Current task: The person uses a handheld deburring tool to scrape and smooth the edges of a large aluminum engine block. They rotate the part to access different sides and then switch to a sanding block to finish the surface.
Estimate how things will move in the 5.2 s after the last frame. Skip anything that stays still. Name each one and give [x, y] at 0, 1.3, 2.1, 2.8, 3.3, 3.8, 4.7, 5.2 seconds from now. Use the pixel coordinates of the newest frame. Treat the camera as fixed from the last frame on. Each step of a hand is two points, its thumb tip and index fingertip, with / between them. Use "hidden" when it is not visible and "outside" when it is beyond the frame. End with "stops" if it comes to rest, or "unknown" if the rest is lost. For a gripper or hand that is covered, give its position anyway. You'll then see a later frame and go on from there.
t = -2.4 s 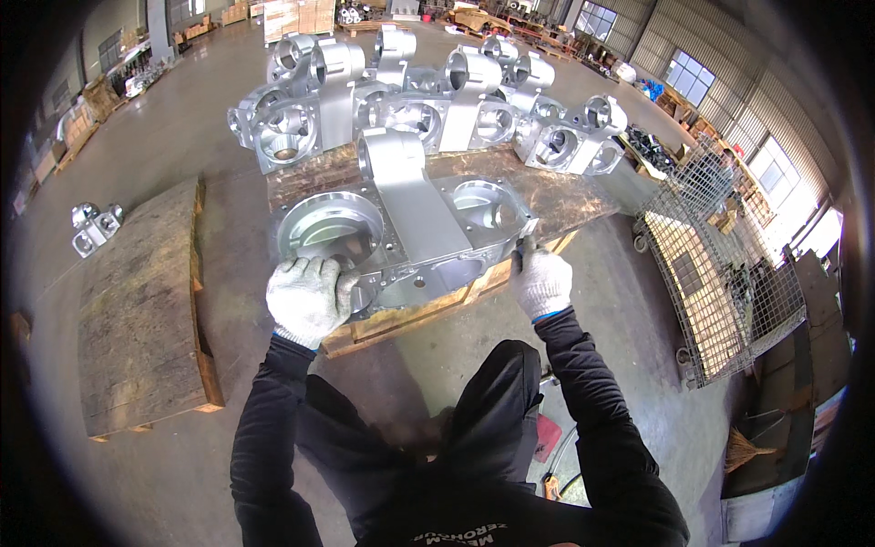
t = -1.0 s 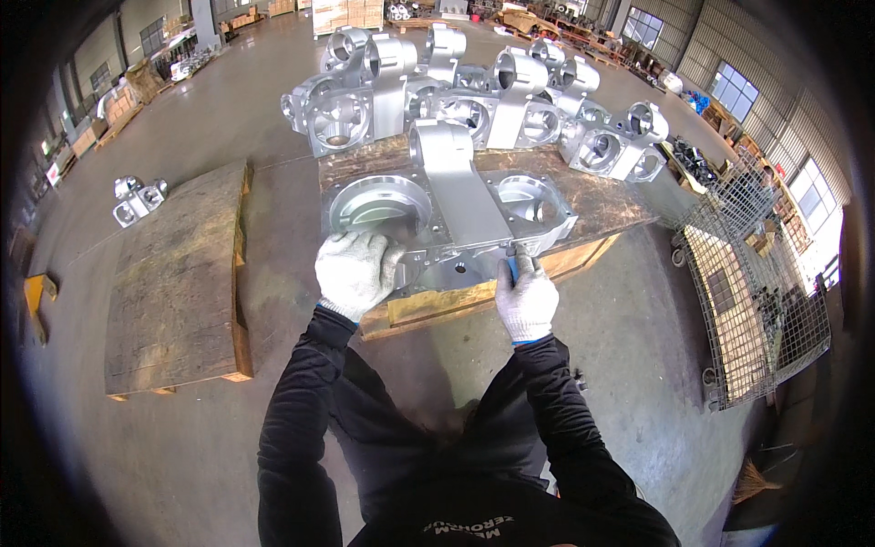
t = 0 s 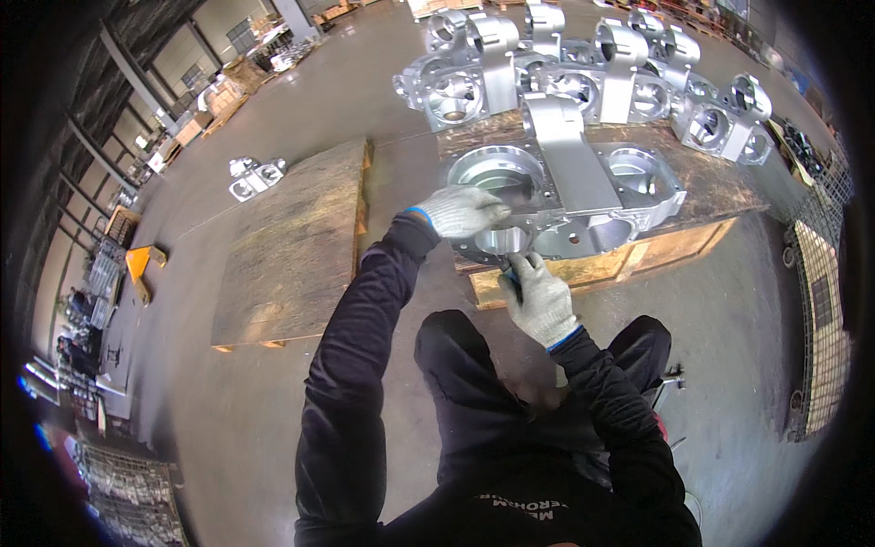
large aluminum engine casting: [563, 189] [564, 187] [562, 189] [608, 181] [561, 188] [594, 185] [588, 192] [588, 195]
blue-handled deburring tool: [511, 272] [563, 264] [639, 232] [680, 213] [648, 234] [634, 257] [599, 237] [677, 226]
left hand: [505, 212]/[495, 207] [452, 201]/[459, 198] [458, 224]/[446, 192] [501, 194]/[473, 147] [439, 207]/[438, 202] [526, 136]/[498, 88] [620, 108]/[600, 89] [614, 106]/[599, 90]
right hand: [504, 279]/[512, 260] [554, 267]/[561, 250] [649, 140]/[657, 145] [703, 197]/[686, 194] [667, 222]/[669, 211] [625, 255]/[635, 247] [593, 231]/[588, 245] [663, 207]/[666, 216]

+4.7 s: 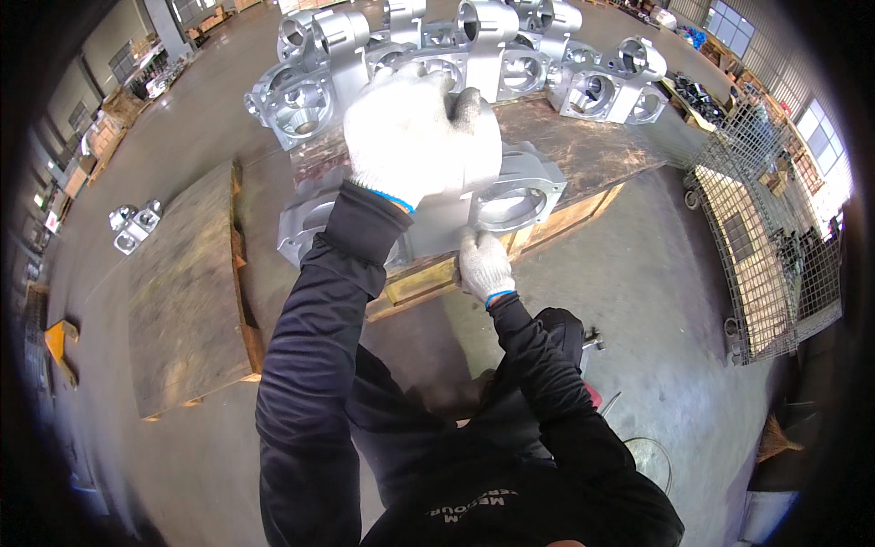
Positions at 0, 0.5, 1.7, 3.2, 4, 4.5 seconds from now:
large aluminum engine casting: [440, 208] [441, 212] [463, 197] [407, 208] [409, 201] [396, 203]
blue-handled deburring tool: [473, 235] [560, 212] [544, 211] [495, 298] [526, 255] [500, 205]
left hand: [472, 101]/[446, 82] [464, 100]/[445, 83] [455, 103]/[441, 84] [316, 85]/[312, 85] [320, 91]/[314, 92] [335, 88]/[328, 85]
right hand: [465, 231]/[463, 244] [541, 196]/[546, 202] [560, 184]/[548, 187] [487, 301]/[498, 298] [514, 259]/[511, 256] [486, 210]/[495, 187]

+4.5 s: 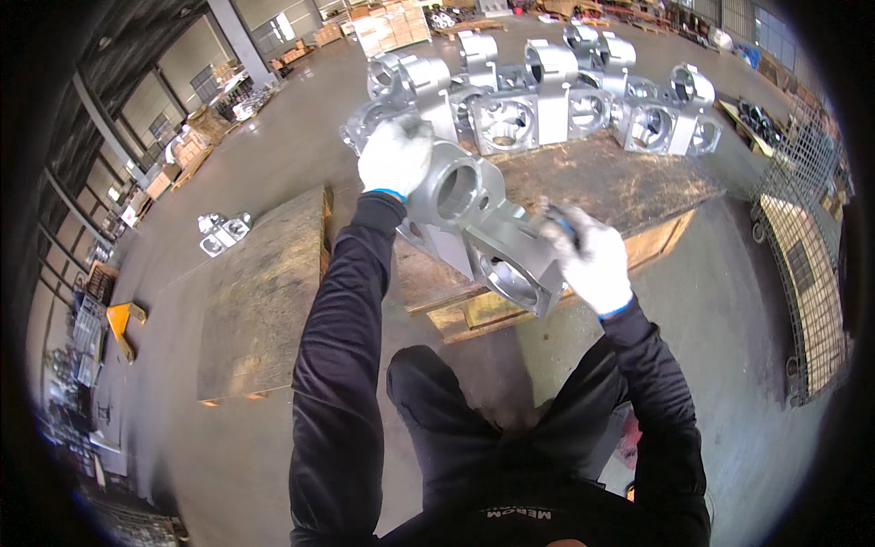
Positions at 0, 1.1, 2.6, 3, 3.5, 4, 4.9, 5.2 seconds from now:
large aluminum engine casting: [476, 223] [452, 209] [480, 223] [483, 243] [473, 210] [463, 214] stops
blue-handled deburring tool: [561, 224] hidden [561, 213] [567, 251] [477, 323] [494, 287] [490, 282] [480, 321]
left hand: [425, 125]/[419, 123] [432, 124]/[422, 119] [409, 127]/[373, 134] [415, 134]/[395, 131] [458, 108]/[434, 90] [416, 189]/[396, 182] [421, 211]/[409, 224] [423, 213]/[409, 221]
right hand: [548, 228]/[556, 210] [450, 233]/[454, 229] [556, 212]/[546, 218] [558, 248]/[551, 259] [467, 321]/[482, 297] [485, 300]/[488, 279] [481, 285]/[483, 280] [476, 320]/[476, 307]

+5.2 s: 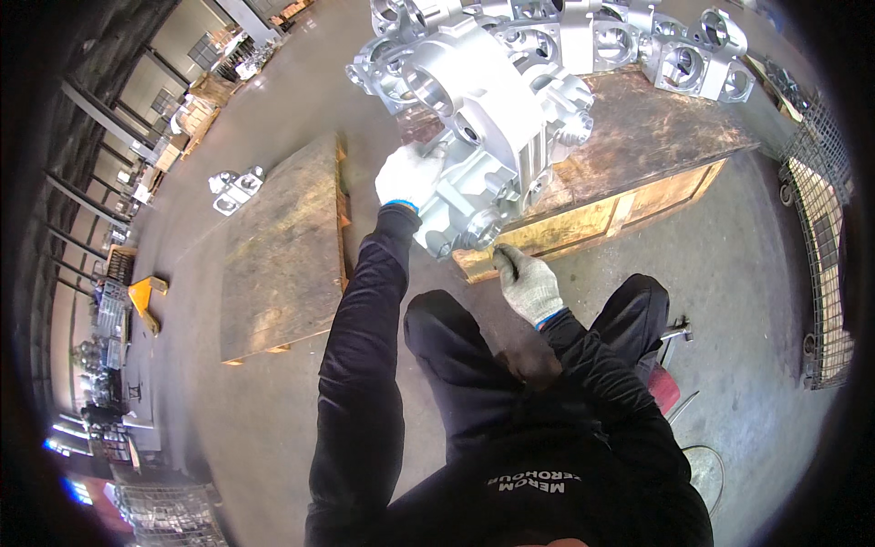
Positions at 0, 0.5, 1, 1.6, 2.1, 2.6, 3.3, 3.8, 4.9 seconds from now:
large aluminum engine casting: [485, 144] [502, 149] [506, 152] [507, 149] [505, 150] [504, 143] [508, 143] [511, 143] [518, 138]
blue-handled deburring tool: [506, 261] [575, 255] [567, 212] [557, 202] [548, 233] [619, 223] [633, 170] [608, 182] [633, 108]
left hand: [440, 145]/[425, 155] [449, 152]/[439, 150] [442, 149]/[431, 152] [444, 145]/[431, 151] [446, 148]/[431, 148] [431, 140]/[418, 144] [435, 145]/[429, 154] [442, 139]/[432, 154] [468, 47]/[418, 64]
right hand: [502, 260]/[501, 246] [569, 254]/[573, 246] [562, 215]/[568, 201] [548, 206]/[567, 207] [541, 228]/[538, 228] [607, 217]/[612, 213] [630, 171]/[632, 152] [602, 185]/[609, 182] [621, 100]/[616, 107]

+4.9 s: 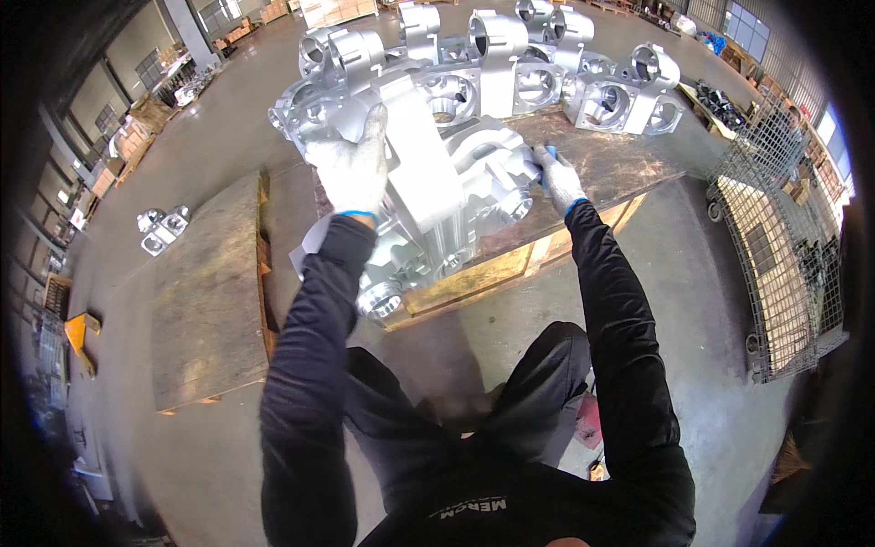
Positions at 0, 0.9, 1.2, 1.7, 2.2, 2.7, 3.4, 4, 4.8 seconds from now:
blue-handled deburring tool: [550, 153] [536, 272] [532, 260] [501, 308] [539, 258] [555, 237] [449, 142] stops
left hand: [376, 105]/[327, 121] [397, 107]/[364, 77] [384, 111]/[363, 77] [391, 106]/[361, 77] [381, 119]/[361, 77] [399, 97]/[361, 61] [401, 85]/[389, 70] [384, 76]/[394, 66] [389, 80]/[385, 70]
right hand: [537, 147]/[532, 152] [526, 283]/[532, 257] [524, 267]/[529, 246] [496, 317]/[506, 303] [525, 259]/[530, 245] [543, 234]/[549, 224] [445, 146]/[456, 141] [405, 153]/[411, 152] [447, 148]/[450, 139]

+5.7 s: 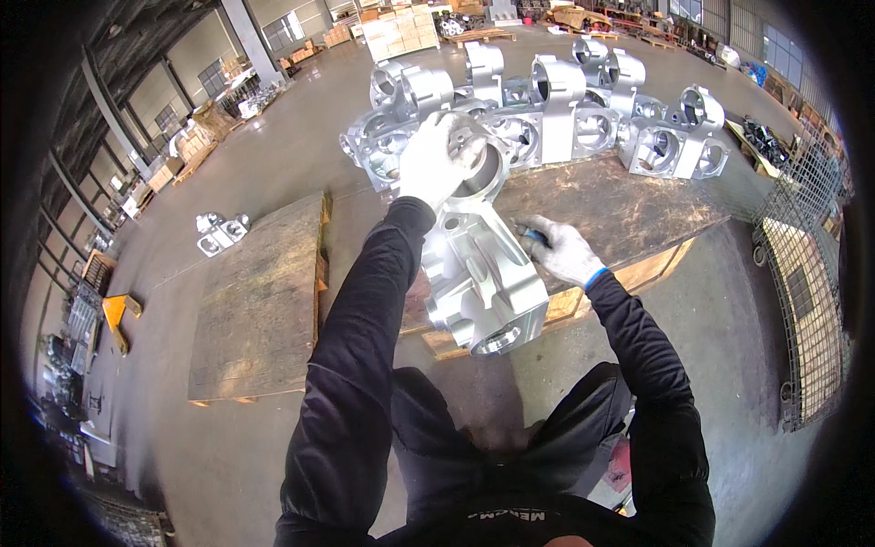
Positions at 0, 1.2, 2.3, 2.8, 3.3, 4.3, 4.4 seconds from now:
blue-handled deburring tool: [535, 237] [567, 297] hidden hidden [532, 352] [520, 346] [519, 346]
left hand: [483, 143]/[459, 120] [479, 141]/[460, 121] [465, 134]/[453, 116] [462, 132]/[451, 117] [544, 299]/[546, 279] [548, 296]/[543, 289] [549, 296]/[543, 289]
right hand: [522, 242]/[520, 220] [566, 305]/[558, 282] [559, 303]/[542, 288] [540, 327]/[531, 311] [525, 357]/[535, 344] [511, 344]/[525, 334] [510, 345]/[524, 333]

